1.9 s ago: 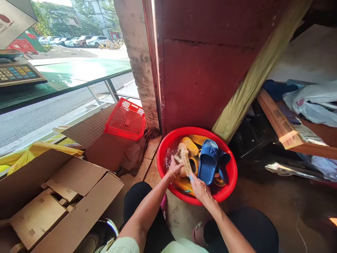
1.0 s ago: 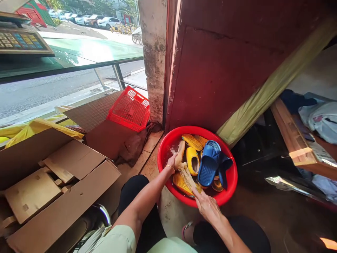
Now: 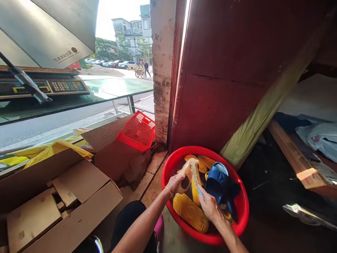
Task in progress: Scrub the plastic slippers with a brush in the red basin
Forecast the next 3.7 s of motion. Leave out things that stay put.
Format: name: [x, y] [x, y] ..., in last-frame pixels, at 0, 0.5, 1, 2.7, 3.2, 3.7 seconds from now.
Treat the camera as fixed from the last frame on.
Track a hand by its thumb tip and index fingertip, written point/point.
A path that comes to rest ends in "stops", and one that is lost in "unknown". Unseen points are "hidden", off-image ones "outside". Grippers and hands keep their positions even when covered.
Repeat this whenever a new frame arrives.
scrub brush with blue handle: [196, 176] [188, 175] [205, 164] [194, 190] [189, 186] [187, 186]
beige plastic slipper: [185, 176] [181, 171] [192, 169] [196, 163] stops
yellow slipper with teal insole: [195, 193] [195, 193] [195, 193] [185, 169] [188, 171] [192, 172]
left hand: [185, 176]/[185, 178] [177, 169]/[183, 173] [180, 170]/[189, 175] [186, 179]/[184, 177] unknown
right hand: [202, 195]/[198, 185] [193, 196]/[189, 185] [201, 185]/[201, 176] [199, 206]/[195, 198] [197, 206]/[194, 194] [196, 204]/[192, 193]

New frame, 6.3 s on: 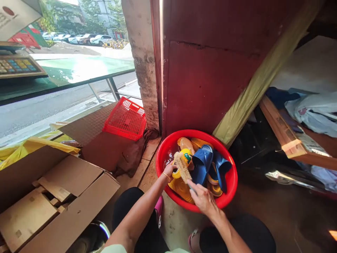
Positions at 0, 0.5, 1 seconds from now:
scrub brush with blue handle: [183, 170] [194, 155] [193, 151]
right hand: [193, 189]/[188, 179] [195, 176]/[193, 165] [195, 172]/[193, 162]

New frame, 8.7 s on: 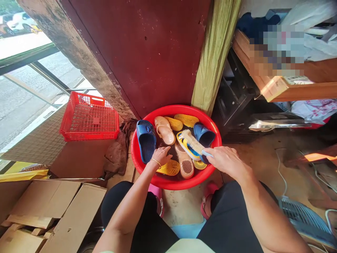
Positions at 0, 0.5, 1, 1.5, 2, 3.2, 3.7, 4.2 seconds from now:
scrub brush with blue handle: [194, 143] [194, 147] [191, 145] [185, 135] [174, 146] [180, 137] [176, 147] [170, 151]
yellow slipper with teal insole: [168, 167] [170, 164] [166, 159] [153, 138] hidden [160, 146] [166, 141] hidden
left hand: [171, 157]/[171, 150] [175, 170]/[174, 157] [172, 165]/[171, 150] [162, 146]/[152, 130] unknown
right hand: [210, 156]/[206, 155] [211, 159]/[208, 161] [205, 158]/[199, 153] [196, 150]/[191, 143] [186, 159]/[181, 155] [190, 154]/[185, 145] [181, 160]/[176, 151] [181, 168]/[174, 158]

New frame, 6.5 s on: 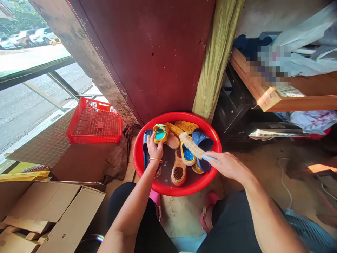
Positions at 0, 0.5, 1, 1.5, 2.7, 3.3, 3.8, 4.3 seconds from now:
scrub brush with blue handle: [193, 146] [191, 154] [189, 142] [193, 161] [181, 171] [179, 173] [178, 173] [179, 182]
yellow slipper with blue insole: [187, 153] [187, 153] [183, 150] [185, 152] [177, 163] [173, 166] [175, 156] [176, 158]
right hand: [210, 160]/[204, 155] [201, 165]/[198, 162] [204, 163]/[198, 156] [203, 173]/[199, 169] [183, 182]/[182, 173] [182, 185]/[180, 175] [183, 188]/[180, 176] [187, 197]/[180, 189]

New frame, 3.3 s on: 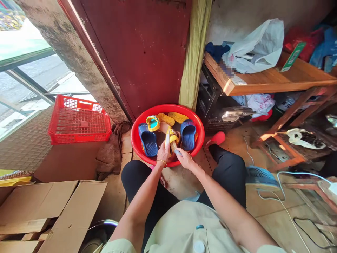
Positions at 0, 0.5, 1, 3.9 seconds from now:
scrub brush with blue handle: [174, 148] [174, 148] [176, 152] [175, 127]
right hand: [178, 155]/[175, 149] [179, 156]/[175, 151] [183, 160]/[177, 157] [182, 141]/[178, 136]

